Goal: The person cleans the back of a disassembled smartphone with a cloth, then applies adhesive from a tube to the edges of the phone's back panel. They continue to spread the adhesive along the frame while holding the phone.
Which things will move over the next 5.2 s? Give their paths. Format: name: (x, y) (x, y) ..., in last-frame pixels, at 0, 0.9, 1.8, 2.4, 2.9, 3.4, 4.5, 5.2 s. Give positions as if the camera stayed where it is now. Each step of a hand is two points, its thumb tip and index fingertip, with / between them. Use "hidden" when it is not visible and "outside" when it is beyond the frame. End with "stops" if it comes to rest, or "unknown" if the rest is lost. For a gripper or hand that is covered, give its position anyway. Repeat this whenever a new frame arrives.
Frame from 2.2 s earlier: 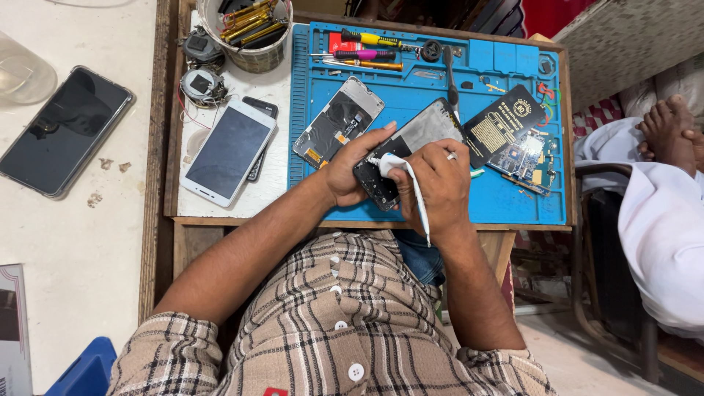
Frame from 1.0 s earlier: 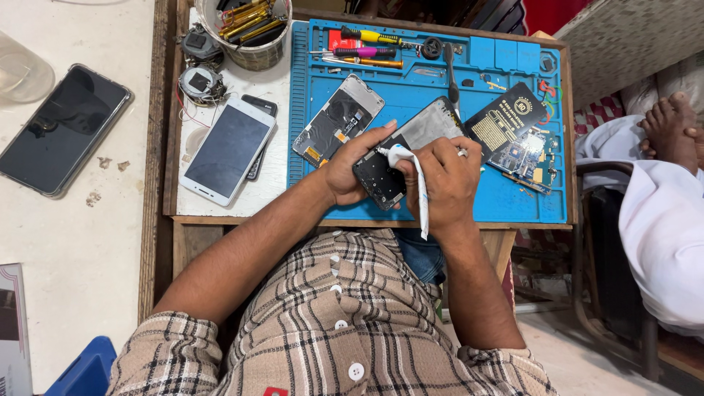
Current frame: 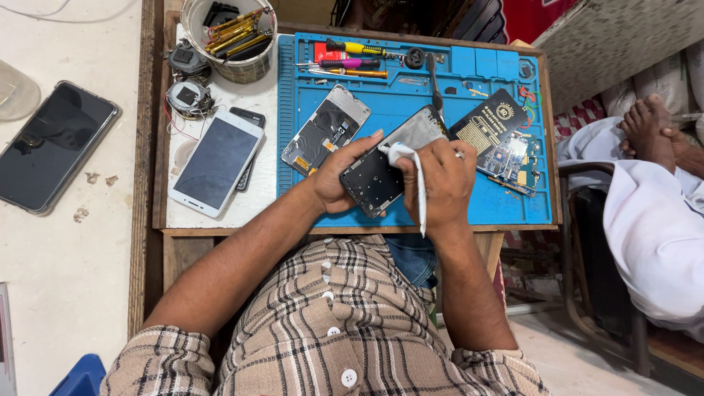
white and blue adhesive tube: (418, 175) (429, 170) (430, 171) (437, 165) (437, 165) (446, 159) (454, 157) (449, 158)
left hand: (376, 130)/(400, 158) (376, 133)/(410, 159) (378, 133)/(412, 161) (376, 134)/(410, 163) (375, 133)/(412, 160) (375, 134)/(417, 155) stops
right hand: (398, 155)/(409, 158) (413, 148)/(424, 151) (414, 150)/(424, 152) (422, 143)/(431, 146) (424, 142)/(431, 145) (433, 137)/(439, 140) (443, 132)/(450, 139) (439, 135)/(446, 139)

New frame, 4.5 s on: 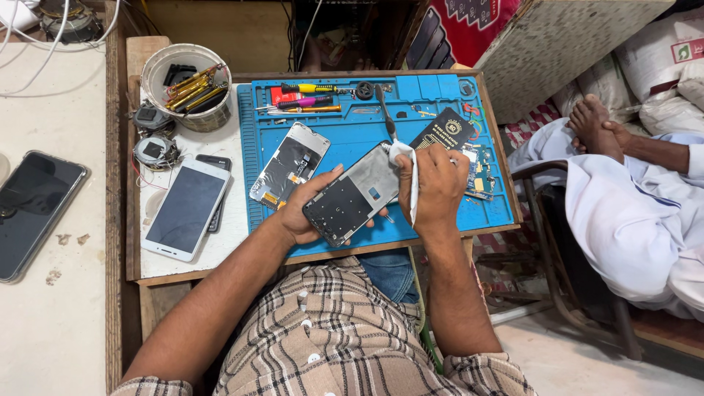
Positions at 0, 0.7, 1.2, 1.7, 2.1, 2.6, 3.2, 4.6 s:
black and silver phone frame: (353, 194) (352, 192) (361, 192) (353, 211) (353, 212) (354, 213) (354, 213) (364, 198)
white and blue adhesive tube: (412, 174) (408, 176) (444, 174) (401, 191) (393, 190) (395, 191) (393, 191) (434, 175)
left hand: (339, 164)/(382, 178) (338, 163)/(380, 176) (338, 169)/(383, 179) (333, 159)/(382, 182) (337, 160)/(381, 183) (338, 162)/(382, 183) (338, 163)/(382, 184) (320, 164)/(374, 152)
right hand: (398, 153)/(407, 158) (395, 156)/(403, 159) (424, 146)/(416, 150) (373, 169)/(386, 168) (369, 170)/(383, 171) (371, 170)/(383, 171) (369, 171)/(381, 175) (408, 154)/(392, 160)

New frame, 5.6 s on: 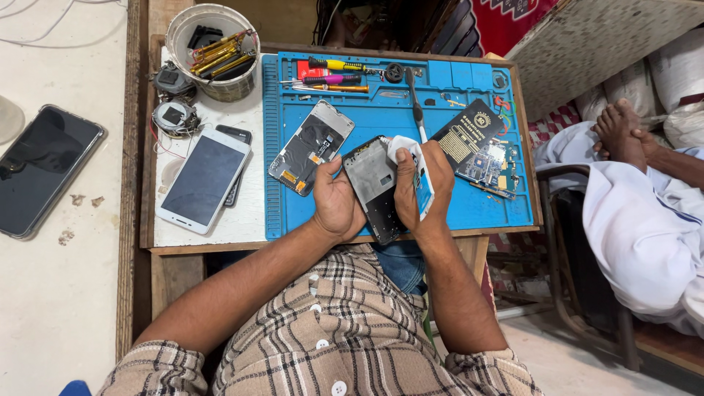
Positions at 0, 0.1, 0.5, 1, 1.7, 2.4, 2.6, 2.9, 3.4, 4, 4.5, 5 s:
white and blue adhesive tube: (418, 174) (418, 173) (409, 175) (411, 176) (404, 180) (402, 179) (409, 177) (401, 180) (402, 181) (396, 186) (396, 186) (392, 191)
right hand: (399, 147)/(401, 152) (399, 148)/(400, 152) (392, 151)/(397, 154) (392, 151)/(398, 154) (386, 157)/(394, 163) (384, 157)/(392, 164) (388, 154)/(396, 160) (383, 158)/(391, 166) (380, 158)/(387, 164) (374, 161)/(381, 163) (373, 162)/(380, 164) (370, 165)/(379, 170)

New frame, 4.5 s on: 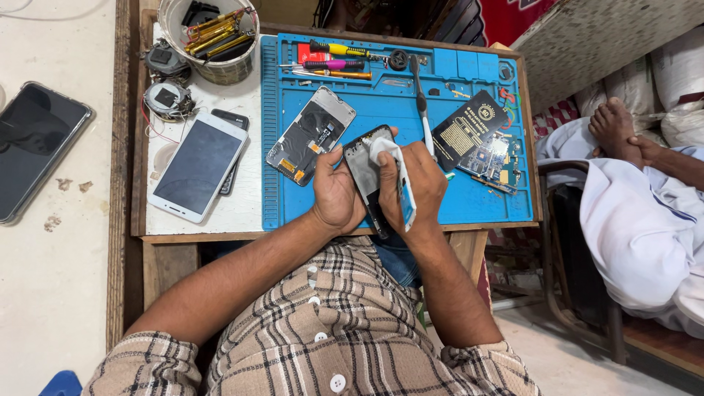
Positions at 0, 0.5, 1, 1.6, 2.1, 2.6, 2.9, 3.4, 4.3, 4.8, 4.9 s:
black and silver phone frame: (377, 180) (377, 180) (378, 182) (375, 176) (358, 138) (376, 145) (388, 146) (385, 144) (403, 166) (397, 179) (390, 173)
white and blue adhesive tube: (401, 178) (397, 183) (397, 184) (461, 163) (446, 165) (468, 156) (488, 155) (484, 166) (500, 163) (511, 166) (511, 172)
left hand: (337, 143)/(392, 132) (337, 144)/(392, 133) (337, 145)/(392, 134) (326, 135)/(385, 124) (293, 112)/(342, 79) (302, 116)/(372, 105) (322, 120)/(384, 117) (323, 123)/(374, 105) (342, 126)/(407, 142) (370, 144)/(420, 169) (368, 142)/(419, 164)
right hand: (379, 153)/(386, 155) (376, 155)/(385, 161) (373, 157)/(384, 162) (442, 137)/(421, 138) (445, 142)/(418, 148) (466, 131)/(438, 142) (489, 131)/(451, 134) (488, 142)/(450, 150) (505, 141)/(470, 160) (501, 141)/(464, 138) (504, 141)/(479, 128)

